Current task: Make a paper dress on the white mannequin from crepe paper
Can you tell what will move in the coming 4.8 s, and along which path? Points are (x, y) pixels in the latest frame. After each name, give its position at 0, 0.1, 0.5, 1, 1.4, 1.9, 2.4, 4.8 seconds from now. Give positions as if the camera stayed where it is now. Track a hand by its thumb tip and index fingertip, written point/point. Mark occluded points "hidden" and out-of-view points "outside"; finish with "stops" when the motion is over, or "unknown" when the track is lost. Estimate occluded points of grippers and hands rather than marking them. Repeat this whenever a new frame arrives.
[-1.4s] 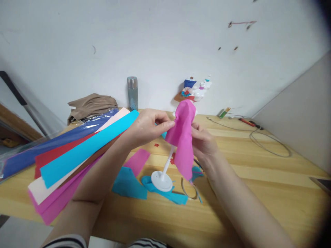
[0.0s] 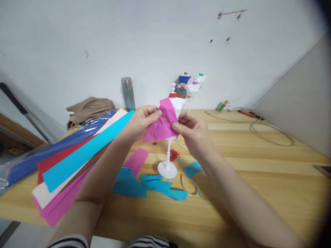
white mannequin with red collar: (173, 124) (173, 124) (175, 121) (179, 117) (204, 113) (208, 114) (207, 114) (187, 119)
pink crepe paper dress piece: (163, 123) (164, 122) (167, 121) (173, 121) (191, 120) (195, 121) (194, 121) (175, 132)
left hand: (167, 111)/(158, 119) (167, 113)/(160, 117) (167, 113)/(162, 119) (164, 104)/(161, 127) (179, 117)/(170, 134) (183, 122)/(161, 134) (168, 107)/(172, 128) (174, 121)/(169, 125)
right hand: (168, 124)/(172, 119) (169, 123)/(172, 119) (173, 121)/(177, 117) (179, 119)/(181, 115) (193, 119)/(196, 113) (194, 122)/(199, 111) (196, 122)/(197, 109) (182, 129)/(184, 123)

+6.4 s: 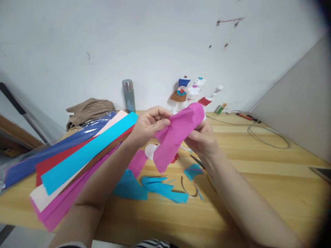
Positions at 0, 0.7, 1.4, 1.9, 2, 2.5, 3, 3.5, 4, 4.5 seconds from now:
white mannequin with red collar: (187, 121) (185, 122) (184, 123) (184, 123) (184, 123) (190, 123) (188, 121) (178, 119) stops
pink crepe paper dress piece: (176, 134) (171, 137) (172, 139) (171, 139) (171, 139) (188, 134) (184, 128) (169, 121) stops
left hand: (175, 121)/(171, 120) (172, 120)/(170, 121) (174, 118)/(179, 110) (169, 118)/(176, 108) (168, 119)/(176, 106) (166, 131)/(170, 137) (169, 127)/(177, 127) (169, 119)/(164, 122) (170, 119)/(162, 121) (173, 119)/(163, 123)
right hand: (185, 132)/(185, 125) (183, 134)/(182, 126) (180, 133)/(179, 126) (177, 134)/(176, 125) (178, 134)/(176, 125) (194, 127)/(185, 120) (194, 123)/(184, 115) (175, 120)/(180, 117) (174, 121)/(179, 117) (174, 122)/(177, 117)

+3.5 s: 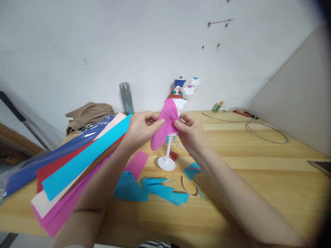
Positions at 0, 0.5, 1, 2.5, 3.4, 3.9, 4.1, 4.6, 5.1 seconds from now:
white mannequin with red collar: (174, 120) (174, 120) (173, 120) (170, 122) (167, 126) stops
pink crepe paper dress piece: (165, 122) (164, 122) (164, 123) (168, 125) (165, 129) (165, 128) (165, 129) (163, 130) (161, 128)
left hand: (165, 120)/(161, 123) (166, 120)/(158, 122) (168, 120)/(160, 124) (164, 123)/(158, 134) (167, 127)/(155, 126) (170, 125)/(159, 123) (170, 126)/(162, 121) (170, 128)/(168, 116) (168, 126)/(166, 117)
right hand: (171, 121)/(176, 118) (169, 122)/(174, 117) (169, 123)/(173, 117) (166, 124)/(171, 120) (166, 127)/(168, 121) (166, 128)/(167, 122) (165, 129)/(167, 122) (164, 131)/(165, 124) (166, 132)/(164, 123)

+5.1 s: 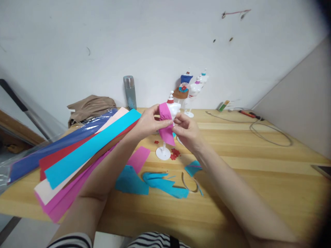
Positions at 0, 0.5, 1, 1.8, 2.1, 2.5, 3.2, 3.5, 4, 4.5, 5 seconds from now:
white mannequin with red collar: (169, 123) (171, 123) (188, 123) (175, 121) (173, 122) (172, 121) (173, 121) (173, 120) (173, 121) (174, 121) (176, 119)
pink crepe paper dress piece: (166, 124) (168, 122) (191, 119) (173, 119) (170, 120) (169, 120) (167, 120) (165, 120) (166, 121) (167, 121) (170, 119)
left hand: (173, 122)/(171, 112) (171, 117)/(167, 111) (165, 106)/(161, 113) (163, 114)/(161, 118) (172, 122)/(172, 116) (172, 119)/(170, 116) (170, 118)/(164, 116) (162, 122)/(166, 124) (166, 128)/(164, 127) (170, 120)/(160, 124) (168, 114)/(164, 115)
right hand: (171, 128)/(169, 118) (171, 126)/(171, 118) (191, 122)/(183, 116) (173, 121)/(179, 118) (169, 122)/(175, 117) (169, 122)/(173, 117) (171, 120)/(174, 118) (171, 120)/(175, 119) (172, 120)/(176, 119) (173, 118)/(176, 118) (175, 118)/(177, 117)

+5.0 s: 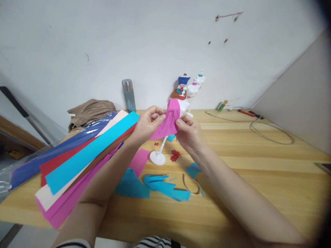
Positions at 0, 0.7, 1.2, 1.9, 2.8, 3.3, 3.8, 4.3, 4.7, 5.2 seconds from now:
white mannequin with red collar: (174, 121) (174, 121) (170, 123) (175, 120) (175, 120) (175, 129) (170, 125) (172, 121) stops
pink crepe paper dress piece: (168, 121) (167, 123) (164, 124) (171, 119) (171, 119) (173, 127) (170, 123) (169, 120) stops
left hand: (166, 116)/(163, 117) (167, 112)/(164, 114) (163, 113)/(163, 114) (162, 115)/(163, 119) (162, 118)/(165, 122) (170, 122)/(166, 132) (166, 122)/(164, 128) (162, 116)/(162, 119) (166, 116)/(163, 116) (160, 123)/(161, 124)
right hand: (173, 120)/(175, 119) (173, 120)/(175, 119) (169, 123)/(170, 120) (176, 119)/(177, 119) (176, 119)/(177, 119) (179, 125)/(176, 123) (174, 125)/(174, 122) (174, 120)/(174, 118) (173, 120)/(176, 119) (169, 122)/(173, 120)

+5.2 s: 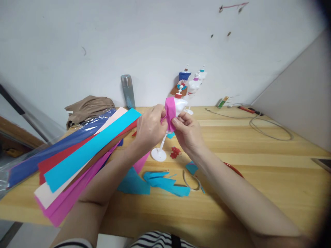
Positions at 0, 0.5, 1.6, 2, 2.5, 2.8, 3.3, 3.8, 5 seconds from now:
pink crepe paper dress piece: (170, 114) (171, 119) (167, 113) (168, 112) (166, 119) (166, 117) (167, 122) stops
left hand: (160, 120)/(161, 120) (174, 125)/(165, 130) (160, 123)/(162, 125) (168, 132)/(166, 129) (171, 142)/(164, 133) (172, 139)/(164, 134) (164, 122)/(157, 123) (171, 122)/(168, 115) (170, 126)/(168, 122)
right hand: (170, 119)/(174, 116) (171, 118)/(174, 116) (167, 121)/(171, 117) (168, 122)/(172, 116) (165, 125)/(169, 116) (166, 127)/(169, 117) (168, 126)/(169, 118) (168, 124)/(173, 118) (171, 120)/(170, 119)

